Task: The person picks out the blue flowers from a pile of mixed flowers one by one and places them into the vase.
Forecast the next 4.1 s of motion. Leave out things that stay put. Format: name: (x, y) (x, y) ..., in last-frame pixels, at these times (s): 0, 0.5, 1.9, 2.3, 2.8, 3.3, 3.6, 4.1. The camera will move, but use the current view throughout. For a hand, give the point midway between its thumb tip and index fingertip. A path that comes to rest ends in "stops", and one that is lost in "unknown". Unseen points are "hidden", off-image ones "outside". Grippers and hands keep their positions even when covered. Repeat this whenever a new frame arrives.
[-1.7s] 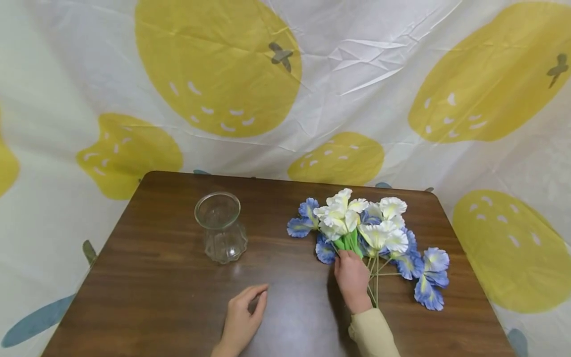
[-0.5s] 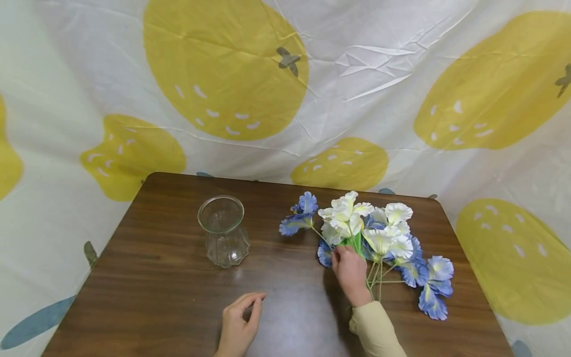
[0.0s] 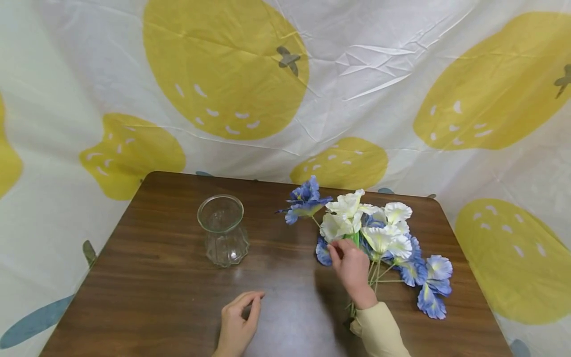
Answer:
blue iris flower: (306, 203) (311, 194) (314, 231) (307, 218) (185, 96) (137, 48) (159, 55) (179, 104)
left hand: (260, 286) (263, 287) (284, 283) (274, 273) (218, 201) (202, 177) (203, 171) (205, 195)
right hand: (322, 240) (322, 239) (290, 264) (292, 261) (316, 262) (322, 264) stops

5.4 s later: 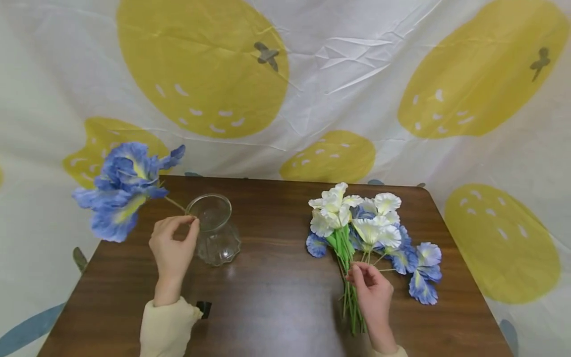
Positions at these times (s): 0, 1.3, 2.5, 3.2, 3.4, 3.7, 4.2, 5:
blue iris flower: (127, 188) (155, 215) stops
blue iris flower: (426, 272) (426, 272) (455, 246) (394, 213) (366, 219) (331, 227) (313, 233) (234, 155)
left hand: (197, 216) (199, 239) (236, 265) (264, 264) (274, 266) (285, 272) (284, 274) (239, 204)
right hand: (344, 258) (378, 265) (403, 251) (348, 242) (326, 248) (302, 259) (289, 263) (343, 260)

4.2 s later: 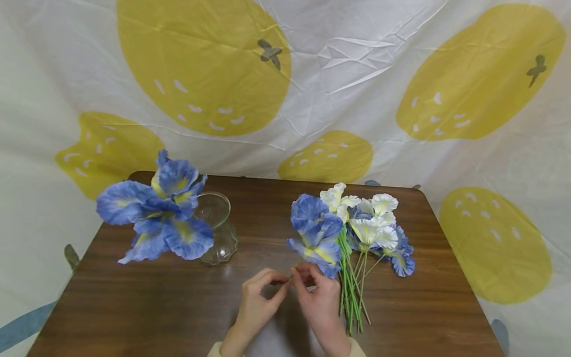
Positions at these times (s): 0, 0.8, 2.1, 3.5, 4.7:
blue iris flower: (316, 233) (237, 153) (221, 174) (213, 189) (213, 189)
blue iris flower: (401, 254) (401, 254) (401, 254) (400, 249) (419, 214)
left hand: (283, 274) (239, 203) (217, 203) (211, 223) (246, 255)
right hand: (289, 263) (341, 260) (372, 258) (369, 255) (380, 228)

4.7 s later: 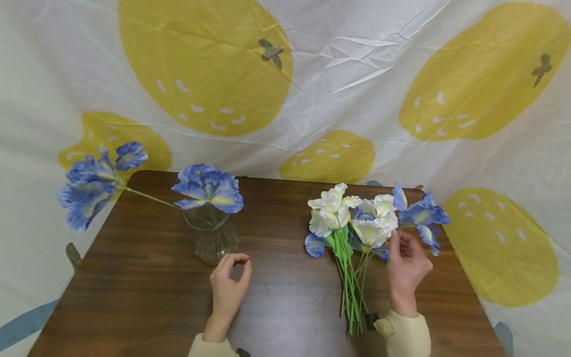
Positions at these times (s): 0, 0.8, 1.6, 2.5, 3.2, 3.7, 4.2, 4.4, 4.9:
blue iris flower: (421, 215) (356, 218) (321, 232) (263, 155) (192, 137) (197, 150) (195, 170) (185, 186) (206, 219)
left hand: (247, 255) (266, 258) (284, 266) (227, 207) (204, 189) (203, 197) (204, 208) (203, 213) (202, 221)
right hand: (382, 229) (324, 238) (295, 249) (321, 250) (335, 252) (357, 252) (364, 257) stops

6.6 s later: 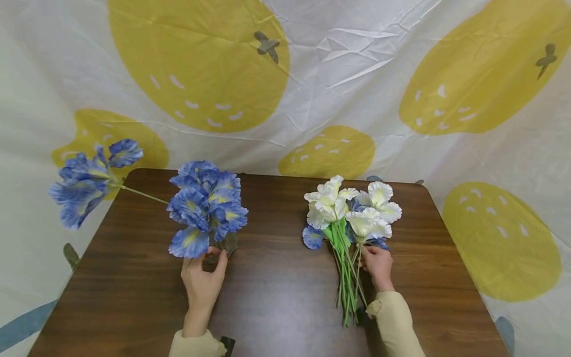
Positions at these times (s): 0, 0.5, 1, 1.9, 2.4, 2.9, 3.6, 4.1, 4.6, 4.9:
blue iris flower: (378, 242) (381, 242) (404, 223) (378, 207) (320, 215) (309, 220) (201, 187) (177, 165) (183, 169) (157, 185)
left hand: (221, 247) (221, 247) (222, 248) (245, 247) (279, 254) (280, 258) (204, 231) (194, 204) stops
right hand: (350, 243) (354, 242) (378, 234) (350, 224) (302, 237) (291, 239) (303, 241) (312, 240) (314, 239) (318, 239)

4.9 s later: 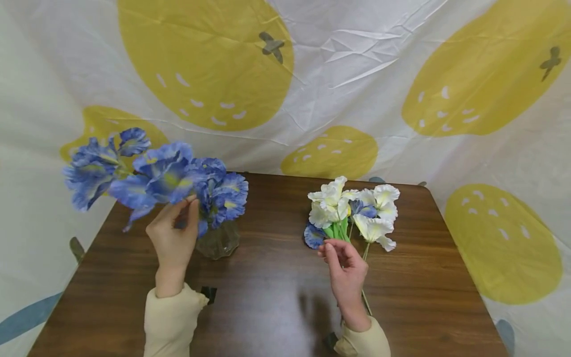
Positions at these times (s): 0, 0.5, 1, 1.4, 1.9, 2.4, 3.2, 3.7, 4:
blue iris flower: (162, 181) (182, 210) (183, 216) (194, 220) (196, 220) stops
blue iris flower: (363, 209) (363, 209) (363, 209) (363, 209) (363, 209) (363, 209) (363, 209) (361, 192) (370, 180)
left hand: (197, 199) (196, 203) (197, 213) (201, 213) (205, 217) (205, 242) (248, 265) stops
right hand: (319, 238) (320, 239) (320, 241) (324, 241) (343, 233) (343, 230) (341, 233) (348, 221) (351, 211)

